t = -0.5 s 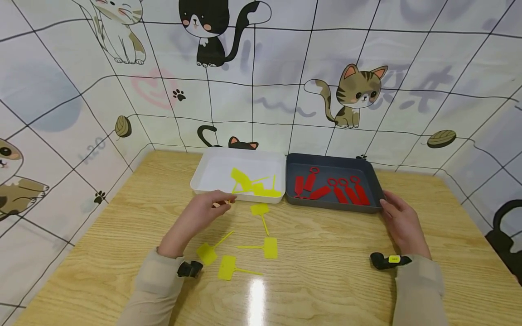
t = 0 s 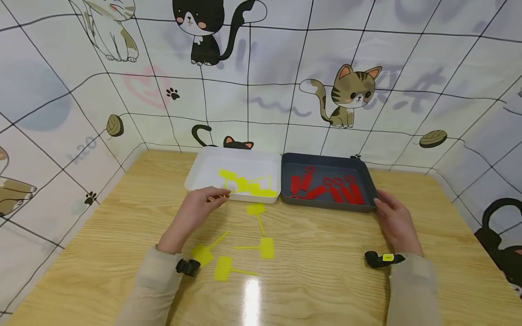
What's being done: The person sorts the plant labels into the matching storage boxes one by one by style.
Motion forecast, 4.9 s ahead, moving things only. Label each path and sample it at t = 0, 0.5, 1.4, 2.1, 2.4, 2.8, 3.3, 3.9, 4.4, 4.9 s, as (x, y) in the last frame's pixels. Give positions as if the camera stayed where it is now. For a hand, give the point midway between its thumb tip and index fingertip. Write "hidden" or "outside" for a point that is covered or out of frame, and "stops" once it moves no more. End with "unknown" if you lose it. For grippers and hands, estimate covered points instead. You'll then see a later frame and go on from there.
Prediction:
left hand: (232, 197) (233, 190) (233, 195) (240, 191) (241, 191) (241, 191) (241, 187) (241, 177) (228, 207) (215, 237)

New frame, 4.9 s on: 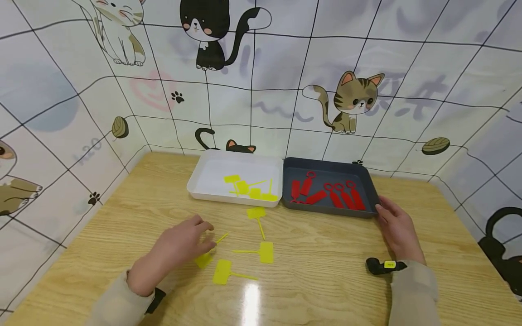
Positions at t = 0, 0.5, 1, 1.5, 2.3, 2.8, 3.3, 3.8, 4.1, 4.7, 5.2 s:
yellow T-shaped plant label: (203, 259) (204, 256) (203, 249) (202, 244) (198, 246) (207, 240) (217, 239) (203, 262) (202, 263) (208, 256) (217, 220)
left hand: (216, 240) (208, 255) (205, 252) (203, 246) (200, 248) (214, 243) (220, 239) (228, 237) (226, 239) (224, 225) (224, 195)

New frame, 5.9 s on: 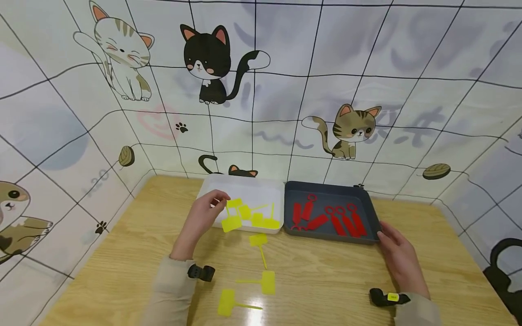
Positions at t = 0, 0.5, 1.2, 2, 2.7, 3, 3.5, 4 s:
yellow T-shaped plant label: (232, 223) (229, 216) (228, 216) (224, 218) stops
left hand: (230, 201) (223, 199) (222, 202) (221, 204) (226, 207) (227, 199) (244, 229) (266, 257)

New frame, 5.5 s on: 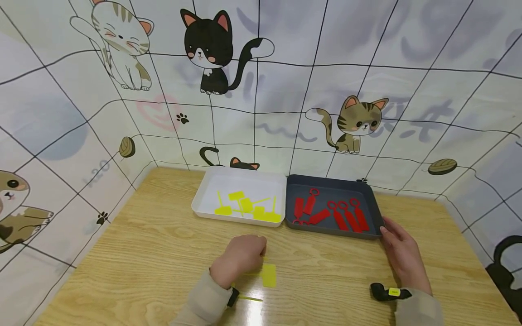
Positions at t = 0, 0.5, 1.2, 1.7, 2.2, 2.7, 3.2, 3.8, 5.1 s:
yellow T-shaped plant label: hidden (240, 275) (242, 271) (237, 254) (224, 239) (234, 222) (230, 218) (224, 211) (221, 198)
left hand: (261, 256) (264, 250) (257, 242) (243, 229) (227, 211) (218, 206) (211, 204) (203, 200) (209, 210)

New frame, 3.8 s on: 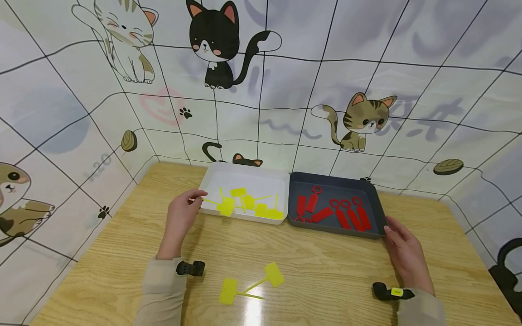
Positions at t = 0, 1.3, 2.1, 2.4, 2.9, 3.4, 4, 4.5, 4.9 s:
yellow T-shaped plant label: (227, 207) (224, 195) (215, 189) stops
left hand: (206, 196) (212, 206) (214, 202) (215, 201) (219, 202) (221, 202) (223, 204) (222, 203) (225, 199)

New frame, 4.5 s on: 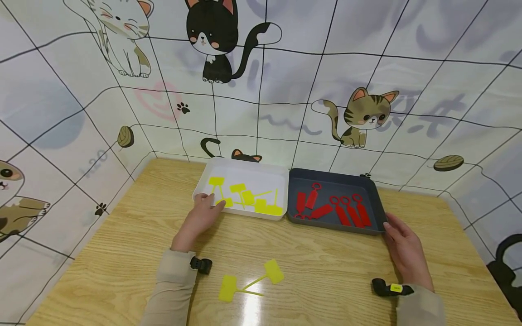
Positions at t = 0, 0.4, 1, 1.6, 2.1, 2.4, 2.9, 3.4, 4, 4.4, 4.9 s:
yellow T-shaped plant label: (228, 288) (228, 288) (228, 288) (228, 288) (228, 288) (228, 288) (228, 288) (228, 288) (226, 287) (221, 282) (220, 280)
left hand: (221, 199) (224, 196) (251, 230) (260, 281) (261, 294) (256, 290) (255, 280) (257, 284) (259, 287) (257, 280) (253, 273)

